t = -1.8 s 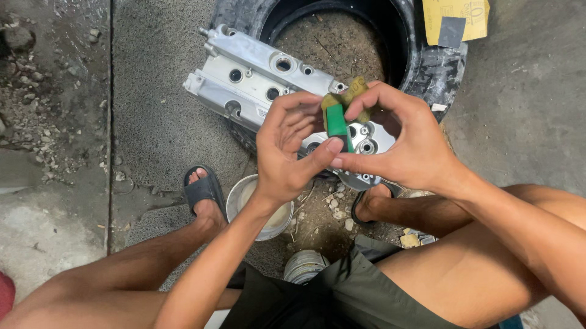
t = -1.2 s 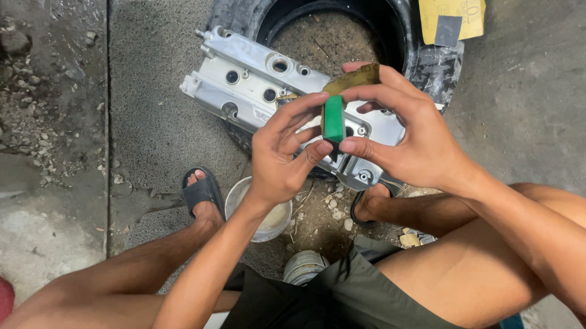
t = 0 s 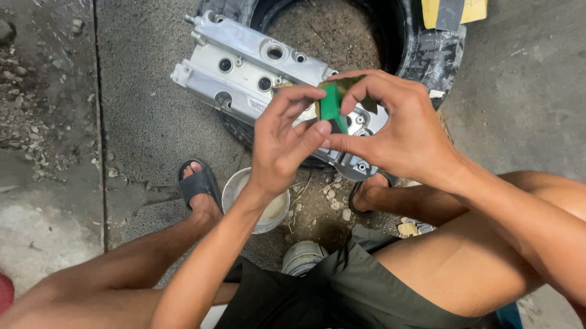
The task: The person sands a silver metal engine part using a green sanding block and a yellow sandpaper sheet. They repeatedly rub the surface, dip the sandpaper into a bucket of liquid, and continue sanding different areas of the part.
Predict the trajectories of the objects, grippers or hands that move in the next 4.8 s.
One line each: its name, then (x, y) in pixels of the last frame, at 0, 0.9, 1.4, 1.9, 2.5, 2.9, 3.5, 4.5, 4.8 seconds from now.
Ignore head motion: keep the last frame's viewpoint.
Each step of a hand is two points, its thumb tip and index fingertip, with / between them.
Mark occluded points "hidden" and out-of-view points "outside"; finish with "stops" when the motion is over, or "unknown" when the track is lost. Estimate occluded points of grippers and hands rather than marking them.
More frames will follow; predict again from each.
green sanding block: (331, 106) (312, 119) (310, 120) (317, 119) (312, 142) (311, 128) (287, 128) (281, 112) (247, 196)
yellow-backed sandpaper sheet: (350, 87) (318, 105) (312, 104) (317, 104) (318, 132) (315, 117) (293, 119) (288, 103) (249, 191)
left hand: (324, 127)/(320, 93) (318, 129)/(318, 102) (313, 126)/(312, 104) (320, 125)/(315, 108) (254, 96)/(252, 92) (251, 95)/(250, 90) (248, 95)/(247, 89) stops
right hand: (326, 140)/(347, 110) (321, 143)/(325, 124) (316, 151)/(314, 115) (321, 145)/(322, 118) (310, 155)/(315, 143) (305, 139)/(310, 127) (292, 138)/(296, 130) (281, 134)/(287, 128) (245, 209)/(246, 201)

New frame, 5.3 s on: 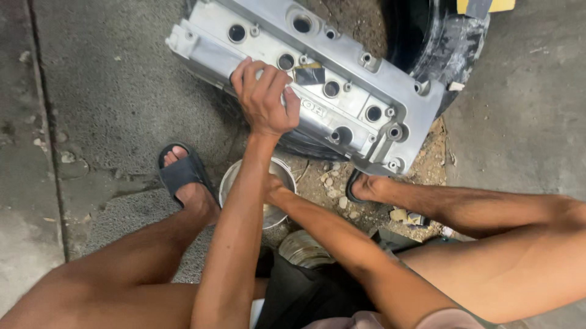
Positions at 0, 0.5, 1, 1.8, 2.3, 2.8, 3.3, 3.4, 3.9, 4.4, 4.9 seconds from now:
green sanding block: (301, 166) (339, 120) (349, 117) (353, 117) (348, 121) (347, 110) (350, 122) (365, 136) (369, 124) (343, 99) (336, 100)
yellow-backed sandpaper sheet: (305, 159) (346, 107) (357, 105) (360, 105) (356, 110) (354, 98) (358, 110) (372, 125) (376, 112) (349, 87) (344, 89)
left hand: (292, 90)/(289, 80) (291, 91)/(287, 83) (291, 89)/(287, 80) (291, 89)/(289, 81) (291, 89)/(288, 80) (293, 91)/(291, 81) (294, 91)/(292, 79) (294, 91)/(292, 80) (295, 91)/(291, 79) (294, 89)/(291, 78) (283, 79)/(283, 71)
right hand: (258, 202)/(258, 192) (329, 140)/(340, 126) (334, 133)/(346, 124) (338, 133)/(350, 126) (338, 138)/(348, 128) (335, 128)/(344, 114) (353, 142)/(361, 129) (358, 148)/(366, 140) (357, 134)/(369, 125) (339, 115)/(346, 102) (335, 116)/(336, 100)

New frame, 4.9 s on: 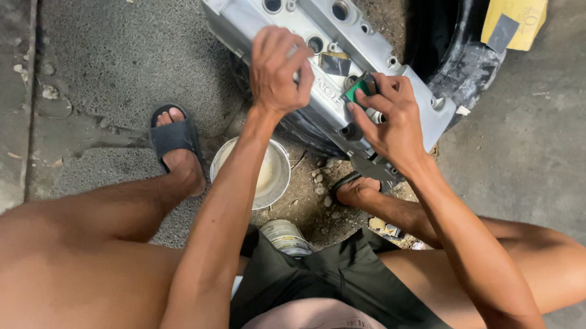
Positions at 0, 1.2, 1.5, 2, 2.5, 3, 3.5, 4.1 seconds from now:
green sanding block: (358, 91) (324, 50) (309, 37) (321, 48) (336, 64) (312, 38) (325, 49) (309, 26)
yellow-backed sandpaper sheet: (368, 82) (334, 41) (320, 27) (332, 39) (346, 54) (322, 28) (335, 40) (319, 17)
left hand: (310, 58)/(311, 50) (285, 38)/(284, 24) (283, 36)/(284, 20) (284, 37)/(284, 22) (284, 38)/(285, 22) stops
right hand: (352, 108)/(357, 92) (318, 72)/(323, 60) (312, 58)/(316, 48) (315, 64)/(321, 58) (334, 80)/(335, 69) (310, 56)/(313, 48) (322, 68)/(327, 58) (305, 45)/(309, 37)

